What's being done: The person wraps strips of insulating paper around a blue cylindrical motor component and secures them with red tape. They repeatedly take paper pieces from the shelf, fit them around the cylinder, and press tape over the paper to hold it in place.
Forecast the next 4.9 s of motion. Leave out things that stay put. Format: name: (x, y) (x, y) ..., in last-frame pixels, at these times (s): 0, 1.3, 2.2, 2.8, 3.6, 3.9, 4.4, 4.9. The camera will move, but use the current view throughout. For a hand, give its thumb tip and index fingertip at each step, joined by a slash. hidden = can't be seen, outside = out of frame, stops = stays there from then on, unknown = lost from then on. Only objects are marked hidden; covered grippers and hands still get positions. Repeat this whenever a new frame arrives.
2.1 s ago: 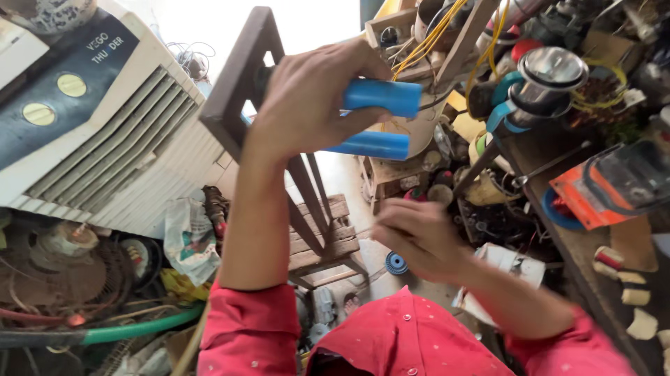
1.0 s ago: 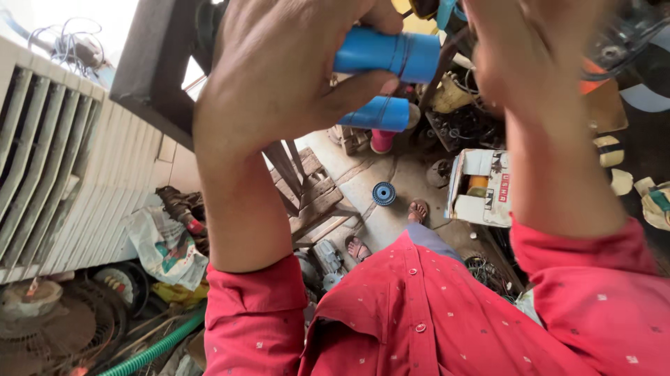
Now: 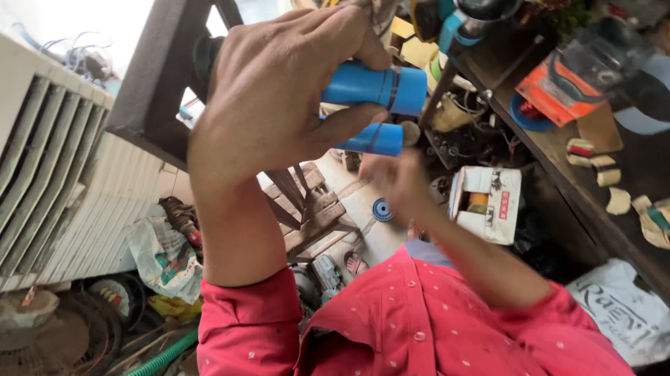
blue twin-pipe winding former: (372, 100) (380, 99) (383, 96) (385, 106) (405, 129) (414, 133) (392, 129) (389, 123)
copper wire coil: (390, 100) (398, 103) (401, 103) (414, 109) (422, 127) (423, 130) (419, 126) (417, 121)
left hand: (371, 113)/(364, 67) (384, 110)/(392, 64) (382, 103)/(391, 62) (382, 116)/(393, 70) (406, 144)/(414, 100) (406, 147)/(418, 100) (393, 143)/(404, 93) (382, 137)/(393, 95)
right hand: (379, 158)/(378, 157) (400, 213)/(398, 213) (428, 72)/(438, 69) (372, 178)/(369, 181) (383, 171)/(378, 170) (416, 115)/(425, 94) (375, 180)/(375, 184) (413, 234)/(411, 231)

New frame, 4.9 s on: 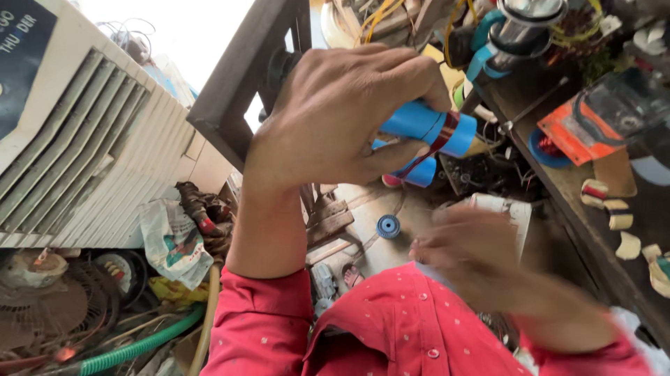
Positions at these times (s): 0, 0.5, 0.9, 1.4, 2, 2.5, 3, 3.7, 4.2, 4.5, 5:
blue twin-pipe winding former: (419, 136) (437, 153) (437, 153) (433, 165) (425, 144) (428, 131) (448, 146) (435, 132) (422, 118) (417, 117) (378, 131)
copper wire coil: (440, 141) (453, 158) (444, 161) (439, 164) (427, 149) (442, 140) (463, 154) (442, 148) (433, 133) (413, 137) (372, 137)
left hand: (408, 149)/(427, 110) (427, 165)/(446, 126) (429, 173)/(450, 127) (432, 176)/(451, 134) (423, 157)/(444, 112) (429, 145)/(445, 97) (448, 157)/(469, 116) (433, 148)/(447, 99) (431, 130)/(436, 83) (423, 127)/(432, 91) (380, 162)/(396, 110)
right hand: (421, 250)/(419, 246) (458, 162)/(457, 163) (459, 180)/(456, 180) (481, 118)/(472, 120) (396, 201)/(406, 208) (411, 231)/(415, 227) (488, 165)/(483, 168) (396, 208)/(400, 210) (418, 223)/(417, 230) (386, 158)/(377, 157) (369, 213)/(363, 202)

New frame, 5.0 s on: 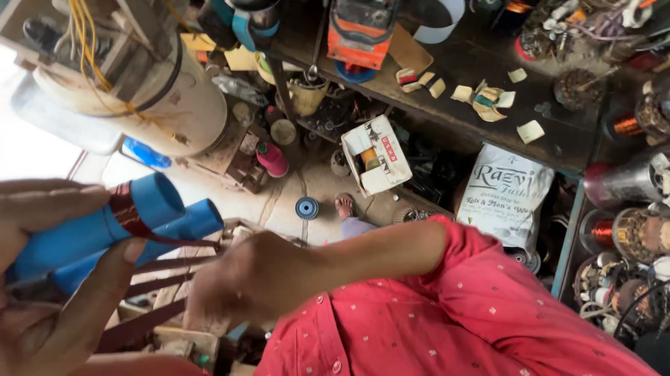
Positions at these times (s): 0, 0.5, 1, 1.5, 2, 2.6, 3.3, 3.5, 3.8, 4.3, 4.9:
blue twin-pipe winding former: (105, 235) (110, 236) (90, 244) (64, 255) (75, 248) (64, 259) (61, 279) (42, 271) (77, 264) (81, 263) (76, 252)
copper wire coil: (134, 221) (164, 210) (186, 193) (186, 184) (199, 171) (197, 164) (176, 195) (186, 166) (191, 179) (202, 174) (196, 166)
left hand: (147, 257)/(105, 198) (147, 240)/(106, 197) (122, 252)/(60, 209) (86, 265)/(24, 220) (99, 256)/(25, 213) (81, 261)/outside (84, 282)/outside (70, 277)/outside (113, 270)/(19, 234) (114, 271)/(24, 229) (87, 261)/(22, 221)
right hand: (199, 297)/(188, 287) (223, 298)/(232, 290) (206, 171)/(215, 179) (157, 124)/(165, 130) (175, 144)/(173, 137) (203, 246)/(211, 249) (185, 135)/(193, 139) (201, 231)/(196, 243) (182, 94)/(184, 109) (172, 101)/(172, 107) (197, 220)/(186, 204)

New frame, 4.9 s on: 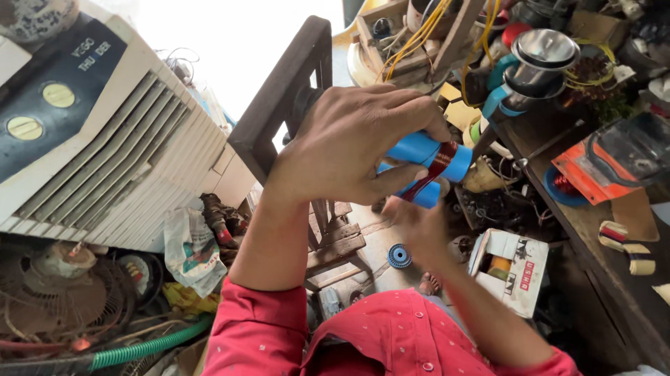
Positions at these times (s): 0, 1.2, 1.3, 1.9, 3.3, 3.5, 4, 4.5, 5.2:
blue twin-pipe winding former: (421, 162) (410, 172) (404, 171) (396, 160) (403, 165) (402, 170) (392, 144) (398, 88) (396, 84)
copper wire coil: (437, 167) (418, 179) (414, 178) (411, 160) (422, 158) (421, 161) (412, 143) (410, 93) (409, 67)
left hand: (411, 169)/(430, 134) (403, 185)/(422, 145) (399, 186)/(418, 146) (390, 172)/(409, 128) (412, 177)/(444, 132) (427, 185)/(444, 136) (420, 155)/(427, 110) (433, 81)/(424, 44) (425, 67)/(416, 33)
right hand: (404, 196)/(408, 183) (443, 155)/(441, 156) (430, 162)/(427, 152) (392, 204)/(389, 200) (418, 135)/(408, 129) (438, 121)/(439, 127) (386, 216)/(384, 220) (401, 138)/(420, 133) (406, 88)/(413, 89)

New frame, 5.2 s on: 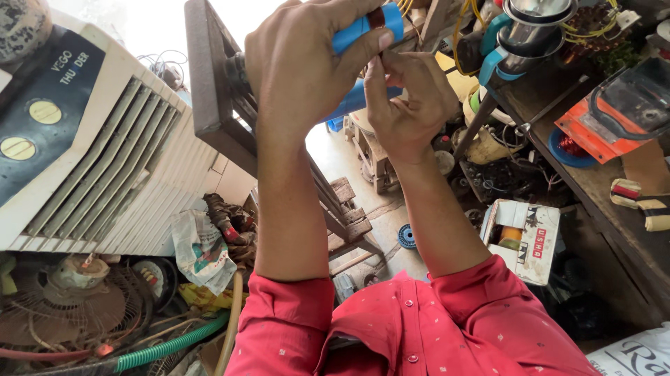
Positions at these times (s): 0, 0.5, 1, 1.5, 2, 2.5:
blue twin-pipe winding former: (362, 56) (350, 58) (355, 58) (371, 64) (369, 63) (382, 69)
copper wire coil: (377, 37) (370, 59) (376, 47) (387, 49) (384, 39) (400, 69)
left hand: (389, 34)/outside (380, 35)/(366, 1) (385, 36)/outside (397, 42)/(377, 21) (394, 46)/(377, 19) (407, 49)/(402, 8)
right hand: (377, 60)/(384, 60) (364, 86)/(373, 89) (365, 84)/(380, 70) (381, 66)/(392, 62) (371, 89)/(384, 79) (398, 90)/(412, 76)

